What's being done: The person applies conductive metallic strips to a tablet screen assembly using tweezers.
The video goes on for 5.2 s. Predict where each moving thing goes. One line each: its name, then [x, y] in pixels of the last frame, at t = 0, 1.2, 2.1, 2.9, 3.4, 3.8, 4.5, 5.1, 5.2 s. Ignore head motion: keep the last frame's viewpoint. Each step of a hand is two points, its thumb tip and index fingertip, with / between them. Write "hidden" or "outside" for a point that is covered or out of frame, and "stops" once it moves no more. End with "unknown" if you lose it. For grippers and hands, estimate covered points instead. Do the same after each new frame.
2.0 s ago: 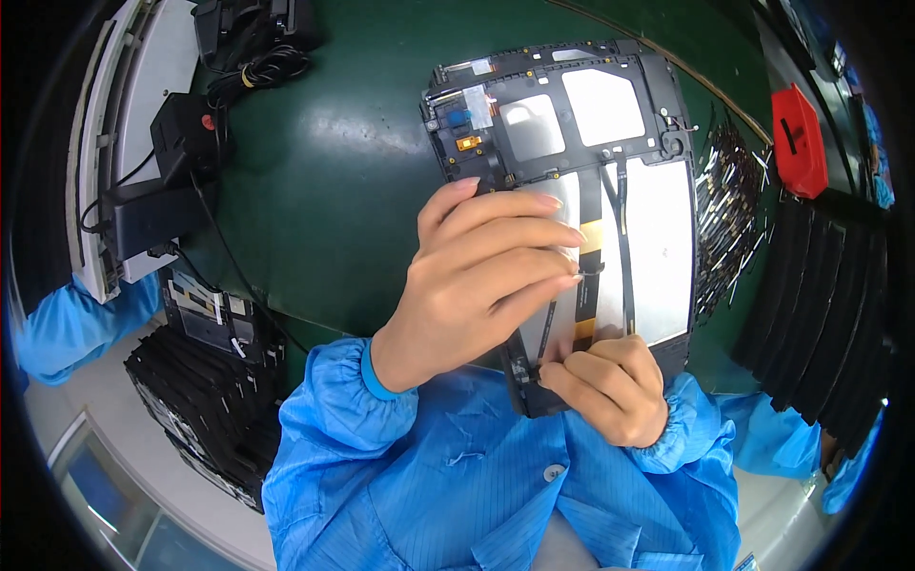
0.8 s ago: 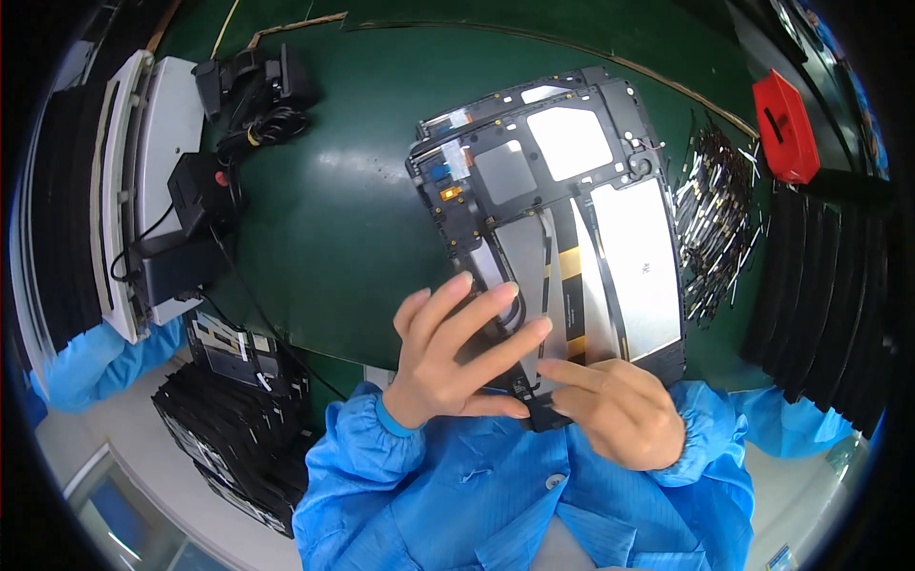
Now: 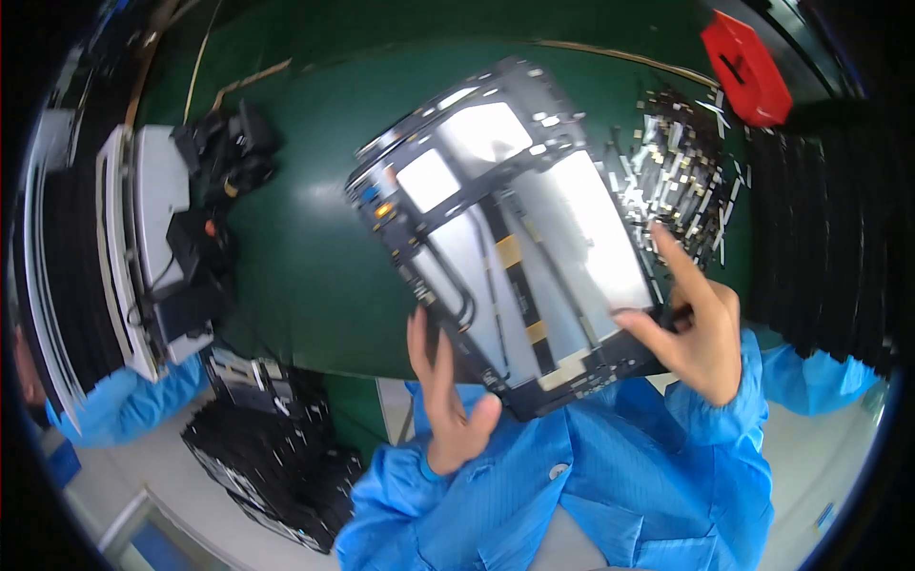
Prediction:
tablet screen assembly: [508, 250] outside hidden hidden hidden hidden hidden hidden hidden
thin black flex strip: hidden hidden [590, 288] [556, 234] [514, 252] [487, 241] [485, 373] [482, 414] [491, 421]
black tweezers: hidden [677, 243] [588, 316] [538, 325] [527, 337] [520, 337] [537, 375] [554, 414] hidden
left hand: [500, 400]/[426, 325] outside [500, 416]/[489, 344] [488, 346]/[476, 339] [486, 351]/[474, 342] [491, 342]/[474, 334] [478, 385]/[469, 355] [485, 354]/[482, 332] [512, 356]/[518, 337]
right hand: [614, 336]/[639, 249] [668, 234]/[672, 239] [551, 315]/[553, 302] [536, 333]/[530, 312] [538, 341]/[527, 326] [534, 339]/[525, 323] [510, 365]/[509, 348] [563, 385]/[540, 370] [760, 218]/[762, 192]

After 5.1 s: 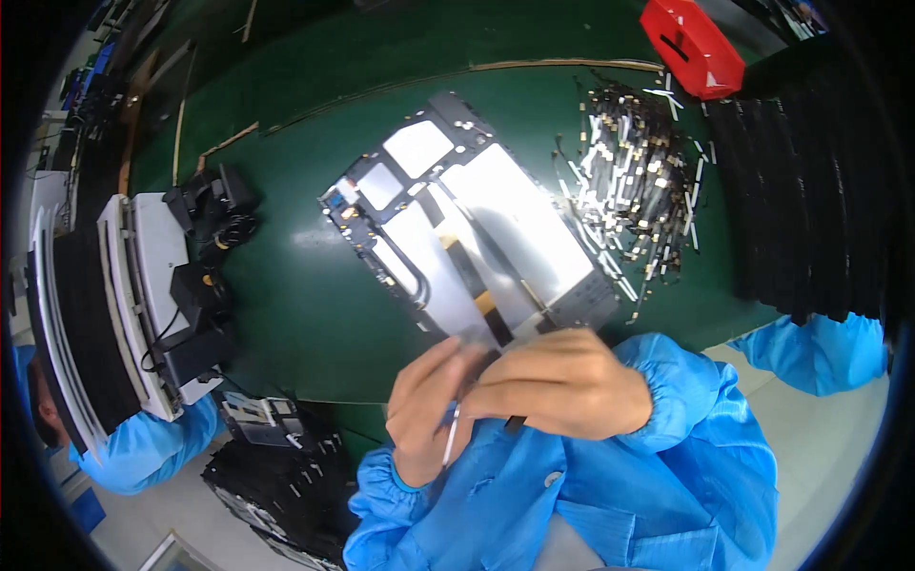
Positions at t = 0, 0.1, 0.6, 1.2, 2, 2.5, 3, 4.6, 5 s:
tablet screen assembly: [465, 236] [465, 236] [465, 236] [465, 236] [465, 236] [465, 236] [465, 236] outside outside
thin black flex strip: [452, 428] [465, 435] [461, 379] [458, 317] [459, 300] [466, 300] [451, 265] hidden hidden
black tweezers: [515, 423] hidden hidden hidden hidden hidden hidden [703, 281] [657, 239]
left hand: [456, 374]/[447, 354] [480, 373]/[478, 355] [470, 354]/[450, 341] [453, 317]/[446, 311] [458, 284]/[452, 283] [458, 285]/[452, 283] [471, 355]/[451, 294] outside [278, 156]/[292, 120]
right hand: [523, 395]/[493, 383] [700, 199]/[692, 171] [629, 267]/[608, 216] [519, 366]/[494, 346] unknown

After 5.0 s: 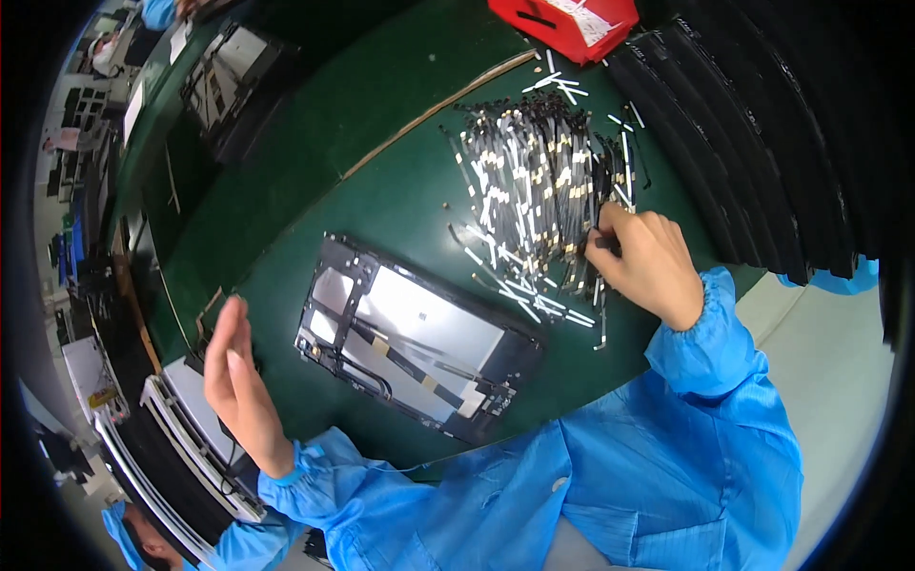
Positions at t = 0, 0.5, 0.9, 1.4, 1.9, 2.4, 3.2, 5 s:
thin black flex strip: hidden [572, 368] [520, 407] [471, 371] [433, 332] [432, 337] [433, 340] [454, 438]
black tweezers: [606, 243] [582, 339] [549, 428] [503, 431] [459, 391] [456, 399] [459, 405] hidden
left hand: [231, 347]/[230, 305] [556, 420]/[541, 373] [524, 439]/[522, 426] [486, 445]/[477, 429] [455, 465]/[442, 417] [457, 442]/[454, 431] [449, 429]/[435, 417] [457, 435]/[440, 418]
right hand: [599, 242]/[610, 233] [582, 329]/[588, 333] [523, 435]/[508, 422] [489, 434]/[470, 429] [464, 398]/[449, 388] [458, 401]/[446, 393] [465, 409]/[454, 400] [470, 428]/[436, 422]

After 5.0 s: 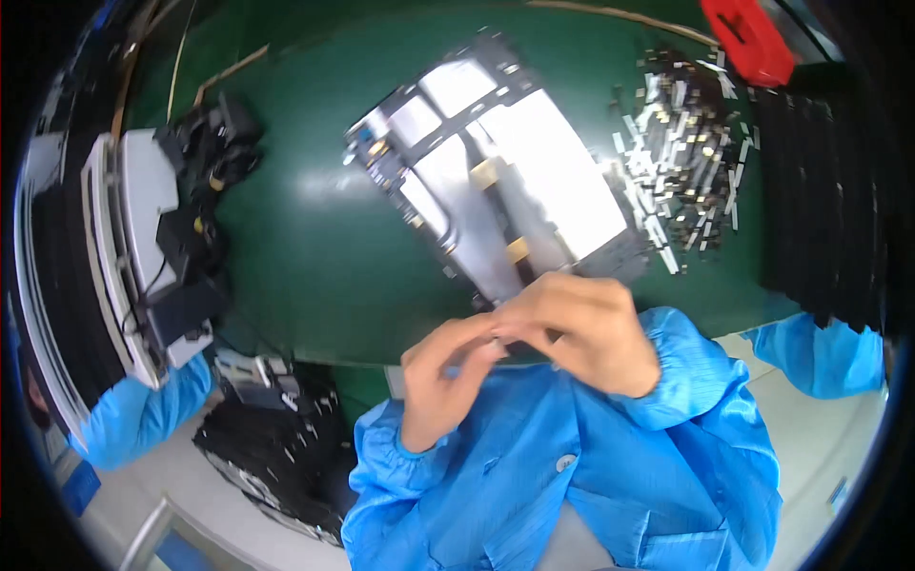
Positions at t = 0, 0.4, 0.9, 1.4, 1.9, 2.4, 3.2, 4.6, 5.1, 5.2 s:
tablet screen assembly: [497, 186] [497, 186] [497, 186] [497, 186] [497, 186] [497, 186] [497, 186] [421, 27] outside outside
thin black flex strip: [497, 343] [483, 353] [476, 271] [475, 265] [488, 253] [488, 248] [480, 208] [354, 15] hidden hidden
left hand: [489, 343]/[482, 313] [484, 312]/[487, 298] [471, 274]/[462, 263] [473, 273]/[467, 263] [480, 239]/[480, 227] [483, 230]/[483, 223] [498, 323]/[474, 250] [316, 140]/[293, 80] outside outside
right hand: [529, 335]/[504, 309] [785, 73]/[785, 60] [543, 314]/[524, 294] [538, 315]/[514, 293] [538, 324]/[512, 301] [539, 322]/[512, 299] [536, 326]/[518, 304] [798, 449]/[808, 431] unknown

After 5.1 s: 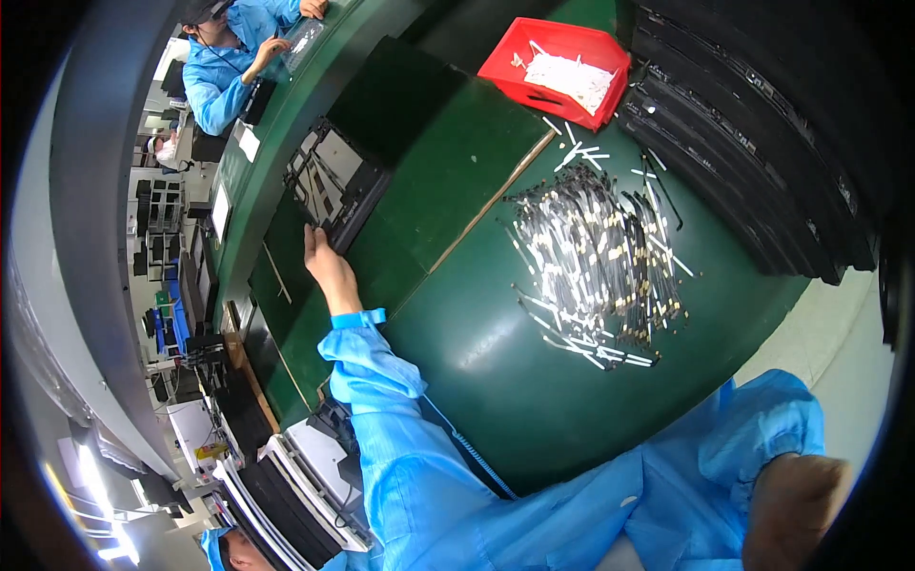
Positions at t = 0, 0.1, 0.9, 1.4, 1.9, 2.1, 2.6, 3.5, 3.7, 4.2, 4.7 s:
stack of tablet screen assemblies: hidden hidden [843, 96] [737, 4] [792, 17] hidden [620, 228] [484, 425] [487, 416] [479, 421] [467, 430]
thin black flex strip: hidden hidden hidden hidden hidden hidden hidden hidden hidden [630, 256] [572, 219]
left hand: [321, 227]/[310, 218] [333, 227]/[319, 217] [789, 254]/[767, 143] [775, 106]/[672, 44] [797, 92]/[693, 41] [815, 103]/[702, 32] [591, 293]/[600, 235] [491, 437]/[484, 409] [486, 441]/[475, 415] [465, 478]/[444, 458] [464, 547]/[460, 533]

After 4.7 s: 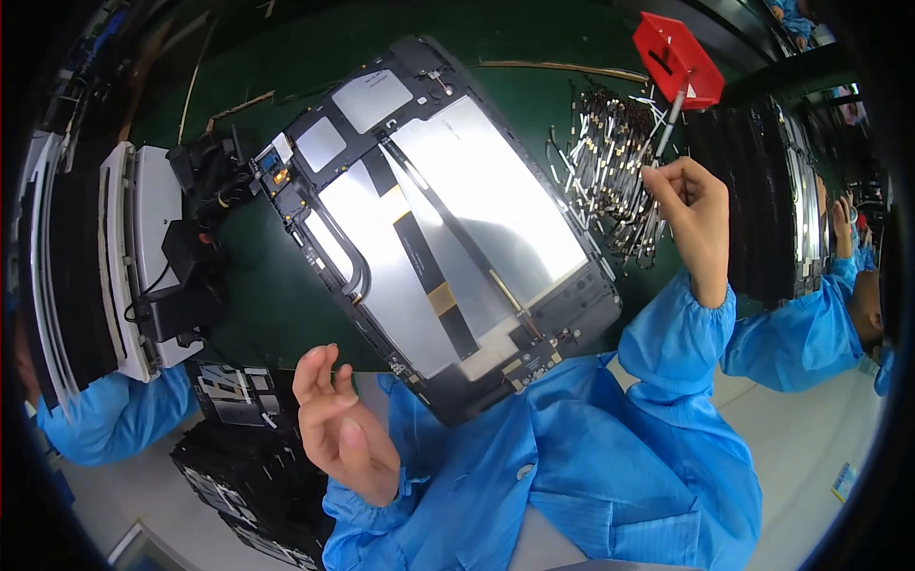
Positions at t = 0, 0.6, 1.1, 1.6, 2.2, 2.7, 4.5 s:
thin black flex strip: [669, 126] [627, 321] [594, 293] [466, 244] [427, 256] [389, 244] [369, 461]
black tweezers: hidden [609, 413] [560, 363] [461, 371] [463, 373] [456, 375] hidden
left hand: [343, 426]/[346, 397] [511, 467]/[526, 459] [412, 471]/[419, 378] [373, 405]/[410, 406] [414, 378]/[404, 367] [430, 374]/[408, 369] [393, 391]/[364, 399]
right hand: [648, 173]/[652, 184] [527, 462]/[516, 439] [481, 363]/[498, 345] [456, 367]/[454, 355] [461, 368]/[453, 353] [455, 375]/[447, 353] [705, 94]/[688, 67]

